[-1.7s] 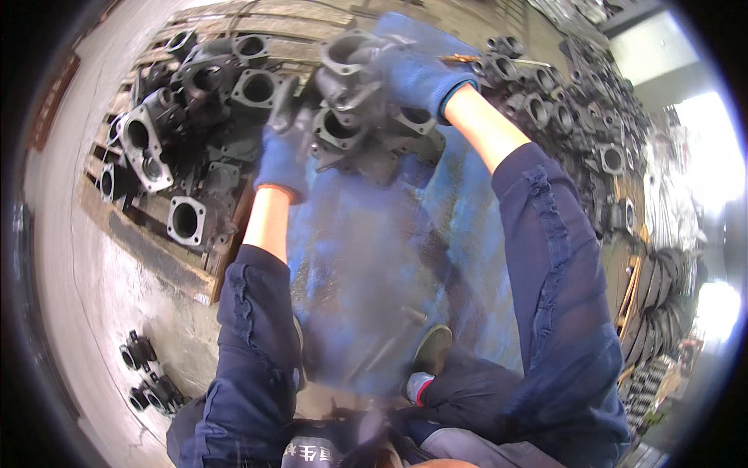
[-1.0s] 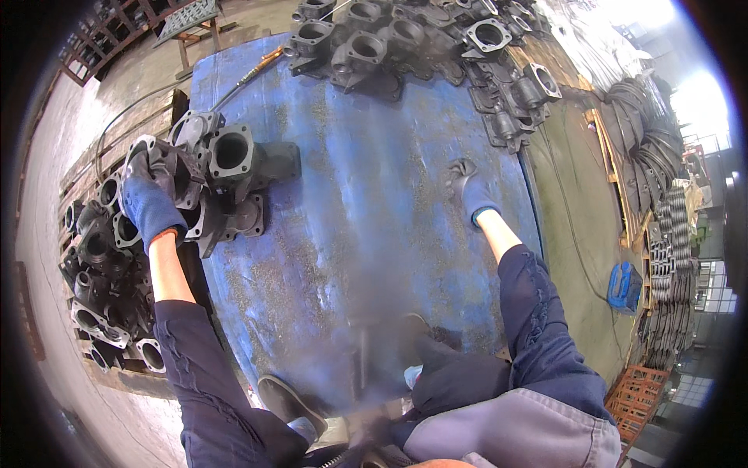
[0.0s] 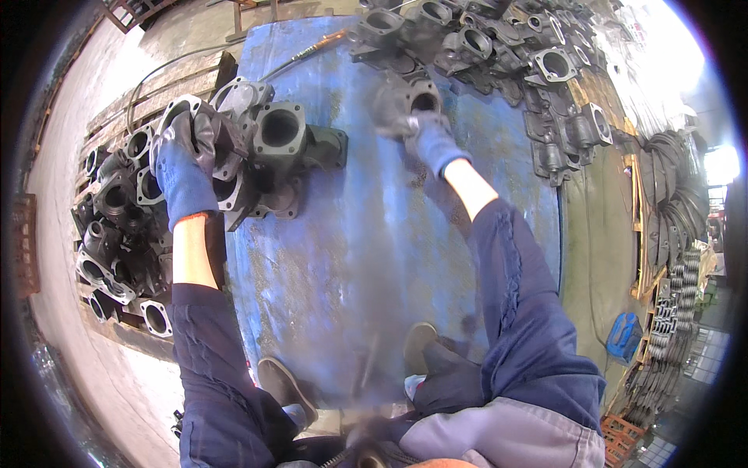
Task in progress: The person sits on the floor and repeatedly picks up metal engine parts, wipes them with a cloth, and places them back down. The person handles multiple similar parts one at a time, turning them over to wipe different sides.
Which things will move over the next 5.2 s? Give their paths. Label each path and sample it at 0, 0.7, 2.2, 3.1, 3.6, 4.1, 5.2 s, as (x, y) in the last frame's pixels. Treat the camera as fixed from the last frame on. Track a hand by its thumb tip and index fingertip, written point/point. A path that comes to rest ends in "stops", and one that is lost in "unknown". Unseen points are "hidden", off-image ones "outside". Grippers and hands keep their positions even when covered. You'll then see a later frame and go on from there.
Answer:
gray cast metal flanged housing: (409, 108) (391, 186) (412, 287) (403, 290) (410, 308) (425, 298) (423, 292)
small flat metal scraper blade: hidden hidden (452, 261) (454, 264) (483, 284) (492, 268) (490, 259)
left hand: (199, 118)/(187, 112) (286, 234)/(286, 227) (383, 259)/(365, 260) (371, 299)/(367, 287) (386, 305)/(375, 302) (382, 293)/(376, 294) (377, 296)/(375, 291)
right hand: (409, 135)/(401, 128) (389, 202)/(384, 203) (452, 270)/(447, 267) (433, 284)/(440, 277) (467, 290)/(467, 291) (467, 281)/(461, 282) (473, 274)/(471, 274)

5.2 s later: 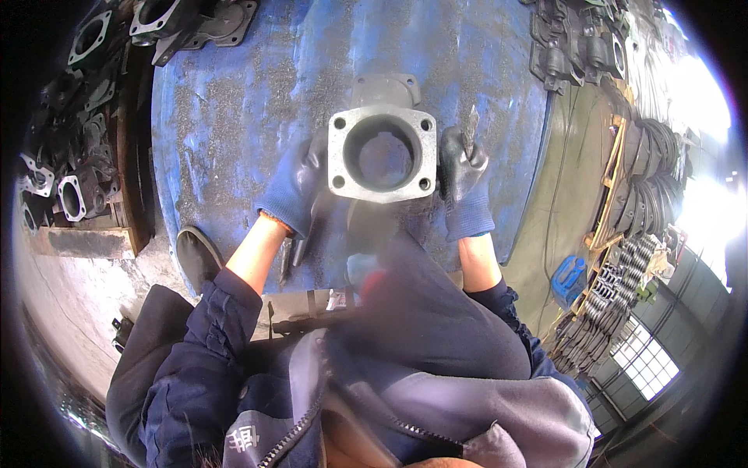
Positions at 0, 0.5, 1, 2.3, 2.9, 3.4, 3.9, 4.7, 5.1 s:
gray cast metal flanged housing: (382, 150) (377, 155) (392, 156) (408, 125) (319, 117) (292, 137) (279, 152) (325, 127) (333, 105)
small flat metal scraper blade: (472, 126) (470, 133) (478, 144) (488, 132) (454, 126) (384, 165) (338, 186) (412, 105) (439, 111)
left hand: (324, 143)/(322, 142) (331, 169)/(324, 143) (335, 151)/(336, 142) (304, 111)/(333, 114) (262, 100)/(292, 101) (284, 148)/(287, 121) (285, 139)/(292, 120) (248, 82)/(269, 102) (353, 151)/(346, 134)
right hand: (448, 138)/(444, 140) (441, 143)/(443, 143) (450, 144)/(444, 145) (465, 133)/(449, 134) (396, 150)/(384, 130) (335, 183)/(329, 145) (287, 219)/(286, 179) (388, 107)/(384, 115) (413, 110)/(389, 114)

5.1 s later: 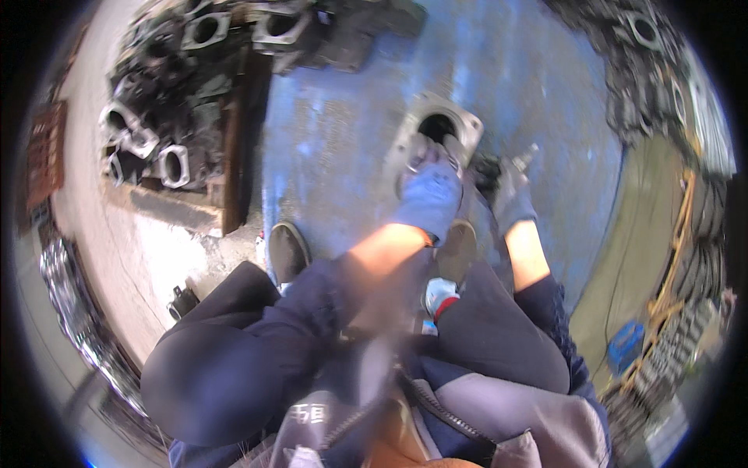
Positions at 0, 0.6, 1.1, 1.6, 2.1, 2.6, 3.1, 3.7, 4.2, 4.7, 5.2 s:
gray cast metal flanged housing: (435, 140) (382, 130) (243, 111) (194, 79) (191, 80) (199, 82) (212, 94) (189, 105) (197, 107) stops
small flat metal scraper blade: (525, 158) (446, 97) (240, 76) hidden hidden hidden hidden hidden hidden hidden hidden
left hand: (449, 184)/(444, 168) (361, 137)/(358, 122) (242, 144)/(239, 133) (190, 160)/(170, 167) (191, 153)/(170, 158) (226, 133)/(200, 133) (230, 126)/(221, 126) (240, 129)/(228, 125) (293, 87)/(289, 96) (374, 104)/(369, 98) (378, 115)/(375, 108)
right hand: (503, 155)/(482, 155) (418, 123)/(412, 127) (243, 102)/(238, 102) (175, 79)/(177, 77) (182, 88)/(183, 87) (169, 84)/(180, 82) (186, 110)/(185, 111) (174, 130)/(173, 123) (376, 19)/(383, 23) (668, 96)/(669, 94) (650, 89)/(651, 90)

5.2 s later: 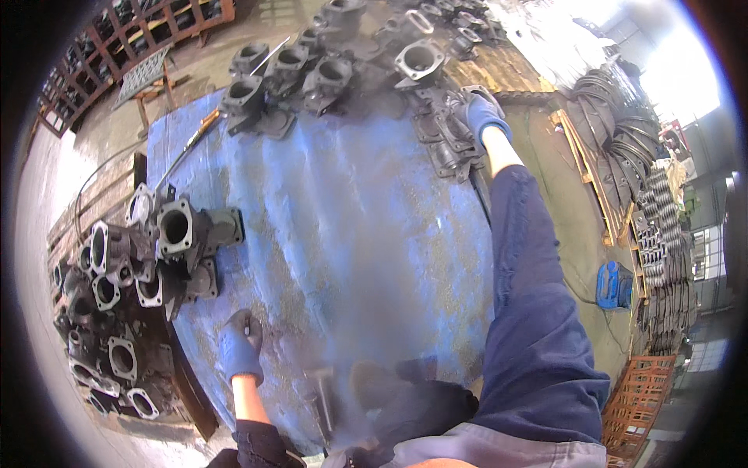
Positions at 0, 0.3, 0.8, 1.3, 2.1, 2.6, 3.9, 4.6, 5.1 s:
gray cast metal flanged housing: (470, 112) (434, 161) (307, 300) (328, 308) (349, 325) (345, 333) (353, 319) (358, 321) (354, 325)
small flat metal scraper blade: hidden hidden hidden (374, 268) (389, 285) (386, 296) (388, 283) (405, 282) (400, 292)
left hand: (251, 320)/(247, 313) (256, 327)/(250, 320) (249, 345)/(244, 341) (288, 332)/(288, 327) (307, 345)/(300, 327) (309, 356)/(304, 334) (316, 356)/(303, 342) (327, 355)/(323, 342) (318, 349)/(322, 343)
right hand: (460, 104)/(464, 102) (420, 152)/(430, 147) (328, 342)/(324, 335) (359, 290)/(356, 285) (372, 301)/(367, 294) (366, 310)/(363, 306) (370, 300)/(370, 296) (389, 290)/(387, 296) (384, 296)/(381, 305)

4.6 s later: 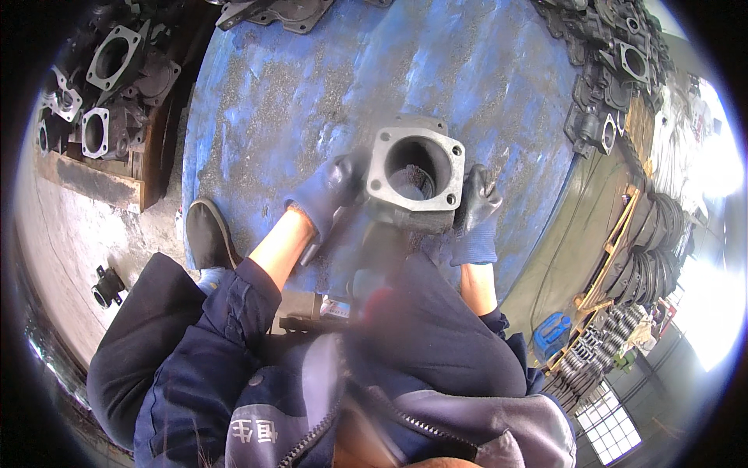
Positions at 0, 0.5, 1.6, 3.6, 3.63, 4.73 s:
gray cast metal flanged housing: (415, 171) (410, 171) (450, 168) (375, 148) (378, 148) (282, 76)
small flat metal scraper blade: (496, 175) (494, 180) (521, 170) (463, 142) (464, 142) (355, 30)
left hand: (359, 180)/(360, 164) (353, 168)/(354, 165) (351, 140)/(378, 147) (303, 86)/(325, 113) (307, 84)/(327, 112) (276, 115)/(265, 89)
right hand: (476, 170)/(468, 172) (478, 170)/(465, 176) (499, 172)/(486, 161) (444, 136)/(429, 142) (443, 136)/(428, 143) (309, 71)/(300, 66)

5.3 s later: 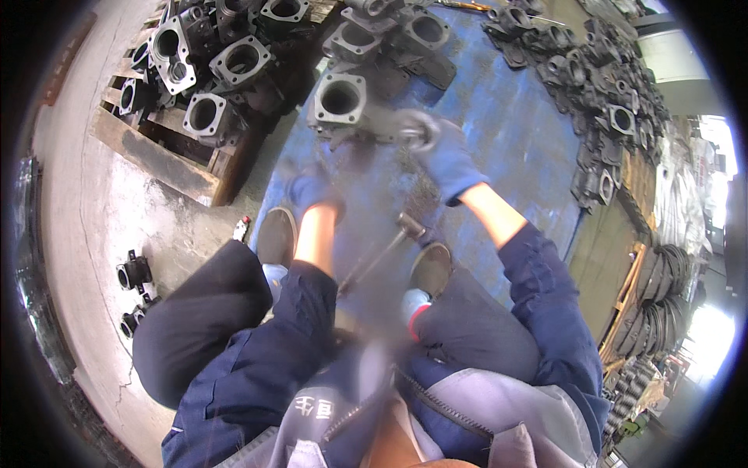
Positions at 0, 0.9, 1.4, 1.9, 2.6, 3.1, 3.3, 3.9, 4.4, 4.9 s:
gray cast metal flanged housing: (594, 185) (594, 185) (594, 185) (583, 183) (484, 229) (468, 237) (470, 238) (501, 230) (501, 243) (513, 248)
small flat metal scraper blade: (455, 156) (480, 227) (562, 170) (529, 208) (456, 281) (500, 224) (500, 236) (527, 236) (556, 235) (555, 245)
left hand: (312, 152)/(301, 150) (438, 246)/(439, 233) (451, 226)/(454, 218) (453, 226)/(455, 221) (424, 212)/(421, 209) (440, 235)/(432, 225) (438, 231)/(432, 224) (468, 223)/(456, 241) (460, 239)/(460, 246) (477, 232)/(472, 245)
right hand: (406, 131)/(399, 123) (485, 221)/(484, 222) (563, 185)/(570, 186) (578, 169)/(581, 173) (476, 269)/(472, 264) (495, 236)/(494, 237) (494, 241)/(491, 243) (532, 214)/(518, 224) (521, 253)/(527, 238) (543, 245)/(529, 237)

